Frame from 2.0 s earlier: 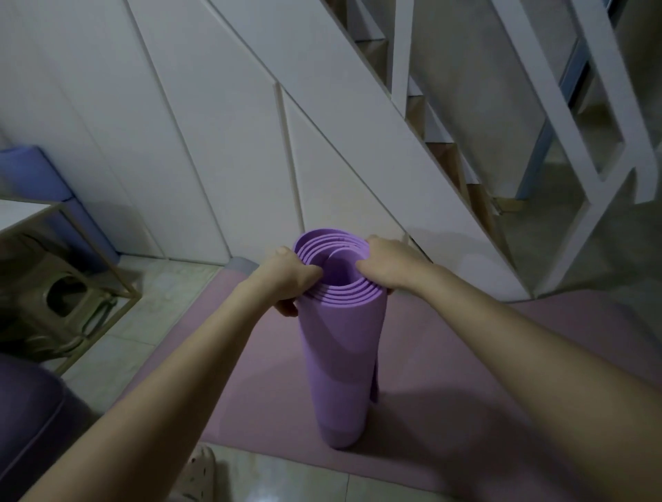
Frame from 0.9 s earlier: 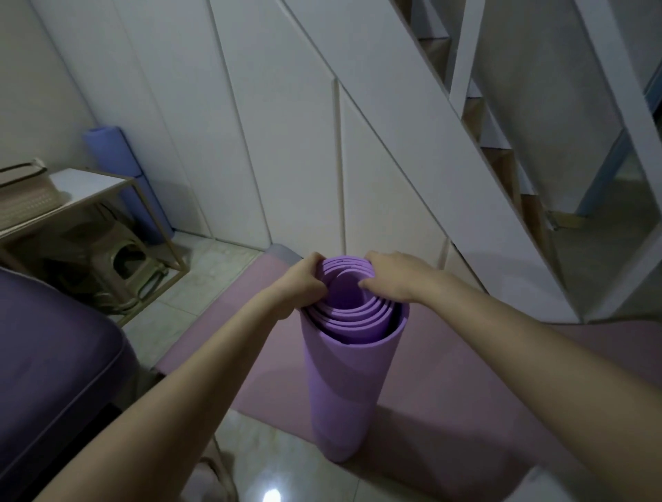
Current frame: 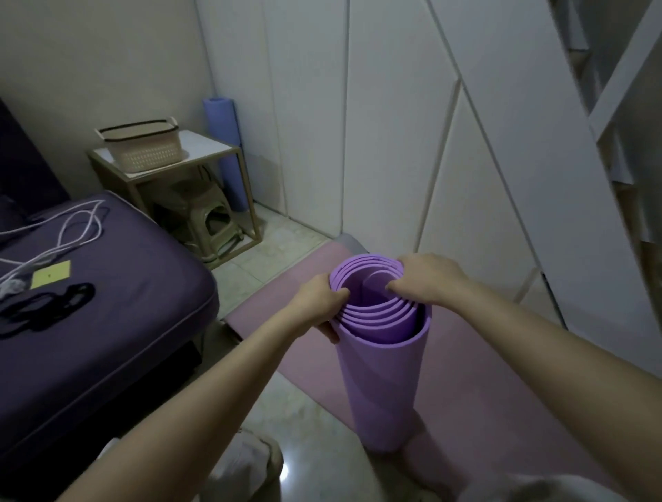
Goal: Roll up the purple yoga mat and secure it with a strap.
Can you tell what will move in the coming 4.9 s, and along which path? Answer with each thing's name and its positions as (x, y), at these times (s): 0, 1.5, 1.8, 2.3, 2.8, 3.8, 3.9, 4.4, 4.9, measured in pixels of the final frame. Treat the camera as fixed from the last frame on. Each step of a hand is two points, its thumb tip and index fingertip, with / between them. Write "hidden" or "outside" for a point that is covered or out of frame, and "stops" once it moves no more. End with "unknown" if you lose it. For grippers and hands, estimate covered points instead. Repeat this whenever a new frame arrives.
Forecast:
rolled purple yoga mat: (381, 357) (216, 298) (211, 296) (212, 300) (251, 279) (272, 354) (264, 354) (260, 361) (263, 365)
black elastic strap: (64, 304) (64, 304) (64, 304) (101, 310) (181, 271) (236, 247) (216, 247) (201, 253) (202, 250)
left hand: (341, 291)/(349, 288) (109, 321)/(110, 307) (99, 314)/(91, 294) (112, 311)/(108, 311) (177, 270)/(175, 270) (250, 259)/(242, 244) (238, 258)/(230, 240) (228, 273)/(224, 248) (226, 269)/(224, 242)
right hand: (389, 282)/(395, 275) (200, 287)/(200, 269) (198, 280)/(196, 263) (202, 282)/(201, 267) (264, 255)/(269, 241) (294, 265)/(307, 273) (291, 254)/(296, 276) (305, 293)/(296, 288) (299, 282)/(298, 293)

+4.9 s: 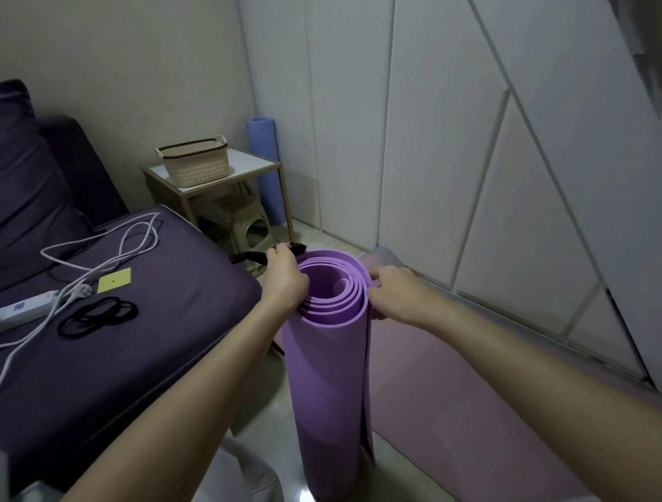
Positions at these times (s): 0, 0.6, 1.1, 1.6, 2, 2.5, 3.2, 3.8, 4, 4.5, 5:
rolled purple yoga mat: (330, 371) (334, 378) (336, 381) (337, 375) (330, 372) (335, 373) (335, 370) (351, 377) (354, 377) (344, 368) (356, 371)
black elastic strap: (268, 255) (309, 263) (321, 258) (341, 256) (334, 251) (356, 269) (362, 272) (375, 285) (380, 291) (350, 265) (352, 278)
left hand: (292, 273)/(288, 247) (324, 279)/(319, 258) (317, 283)/(330, 255) (321, 280)/(331, 257) (313, 279)/(321, 257) (325, 281)/(333, 259) (332, 274)/(336, 258) (355, 281)/(351, 269) (360, 278)/(356, 274) (318, 248)/(323, 258) (331, 297)/(330, 294)
right hand: (368, 286)/(365, 298) (377, 294)/(377, 309) (362, 271)/(325, 245) (359, 266)/(364, 270) (352, 265)/(362, 266) (370, 253)/(396, 280) (370, 264)/(376, 293) (364, 275)/(395, 300) (372, 287)/(403, 301) (371, 271)/(390, 296) (382, 265)/(393, 277)

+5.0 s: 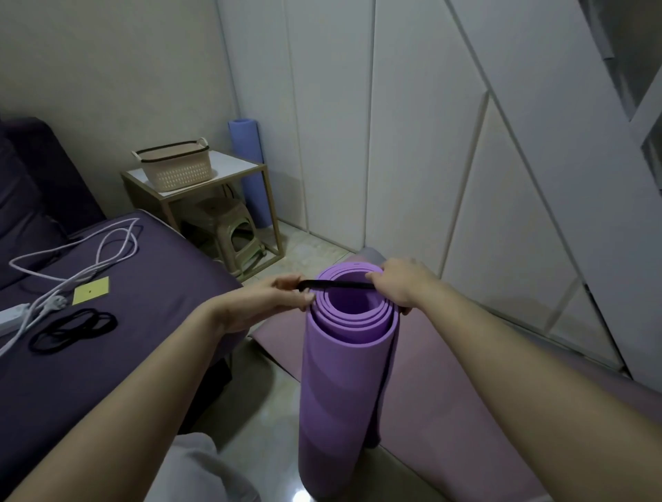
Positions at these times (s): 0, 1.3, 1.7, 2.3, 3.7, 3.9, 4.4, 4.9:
rolled purple yoga mat: (343, 378) (347, 383) (329, 376) (339, 370) (342, 369) (340, 369) (339, 368) (346, 365)
black elastic strap: (337, 285) (354, 292) (333, 283) (349, 292) (349, 305) (346, 310) (343, 315) (350, 320)
left hand: (316, 305)/(316, 302) (352, 322)/(334, 307) (311, 301)/(300, 291) (327, 321)/(320, 282) (340, 312)/(331, 295) (334, 320)/(322, 296) (314, 317)/(310, 304) (333, 319)/(321, 313)
right hand: (367, 270)/(380, 281) (378, 269)/(394, 288) (365, 309)/(362, 296) (364, 308)/(400, 306) (360, 317)/(406, 315) (363, 325)/(398, 325) (384, 338)/(389, 334) (378, 305)/(384, 319)

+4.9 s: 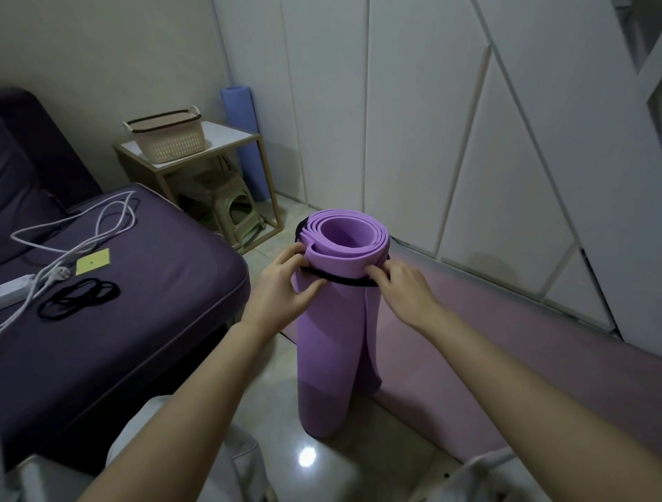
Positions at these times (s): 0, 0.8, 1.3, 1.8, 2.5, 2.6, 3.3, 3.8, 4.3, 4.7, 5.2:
rolled purple yoga mat: (337, 322) (334, 327) (333, 325) (335, 326) (337, 328) (336, 329) (337, 331) (338, 328) (339, 329) (342, 329) (323, 328)
black elastic strap: (340, 279) (351, 286) (363, 281) (379, 265) (373, 293) (372, 296) (348, 303) (337, 303) (334, 297) (339, 297) (323, 307)
left hand: (323, 278)/(312, 272) (335, 276)/(335, 242) (356, 271)/(358, 242) (379, 268)/(359, 249) (379, 283)/(362, 268) (380, 284)/(362, 272) (309, 247)/(309, 268) (303, 244)/(303, 260) (294, 254)/(310, 249) (316, 256)/(323, 259) (282, 258)/(294, 259)
right hand: (368, 264)/(375, 279) (375, 267)/(378, 264) (387, 250)/(386, 264) (388, 240)/(384, 262) (373, 238)/(376, 226) (371, 237)/(376, 223) (369, 253)/(364, 238) (310, 272)/(340, 283) (325, 278)/(347, 285) (338, 276)/(345, 278) (380, 266)/(375, 265)

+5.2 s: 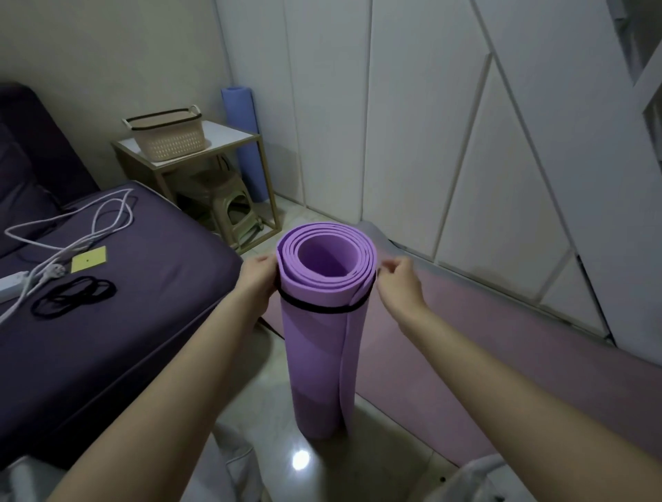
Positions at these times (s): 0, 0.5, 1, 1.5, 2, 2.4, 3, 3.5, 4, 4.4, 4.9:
rolled purple yoga mat: (324, 330) (321, 325) (328, 327) (325, 326) (328, 325) (325, 325) (332, 322) (322, 322) (327, 327) (332, 335) (331, 342)
black elastic strap: (324, 308) (321, 303) (329, 319) (325, 319) (329, 307) (326, 301) (334, 296) (320, 295) (328, 306) (334, 313) (332, 315)
left hand: (284, 259)/(296, 260) (298, 253)/(294, 236) (301, 261)/(306, 231) (292, 244)/(288, 220) (279, 266)/(283, 255) (282, 259)/(288, 266) (293, 270)/(303, 272) (272, 277)/(273, 278) (279, 282)/(279, 278) (281, 269)/(287, 263) (280, 269)/(288, 274)
right hand: (382, 269)/(377, 267) (366, 265)/(360, 271) (383, 244)/(370, 246) (338, 249)/(357, 243) (380, 235)/(366, 256) (370, 267)/(361, 280) (372, 271)/(361, 279) (361, 286)/(351, 293) (376, 281)/(378, 271) (366, 264)/(363, 270) (372, 253)/(363, 259)

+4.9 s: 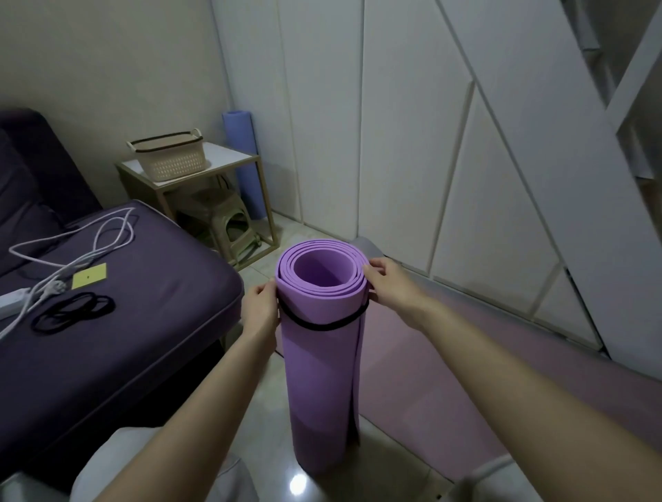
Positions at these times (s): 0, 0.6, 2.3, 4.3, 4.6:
rolled purple yoga mat: (323, 353) (332, 350) (331, 345) (350, 365) (348, 358)
black elastic strap: (323, 326) (334, 337) (328, 317) (350, 357) (348, 349)
left hand: (274, 283)/(282, 288) (285, 283)/(288, 292) (294, 328)/(300, 329) (317, 352)/(322, 353) (314, 338)/(316, 342)
right hand: (361, 267)/(353, 273) (370, 323)/(363, 316) (357, 308)/(351, 307) (387, 345)/(384, 345) (388, 329)/(382, 333)

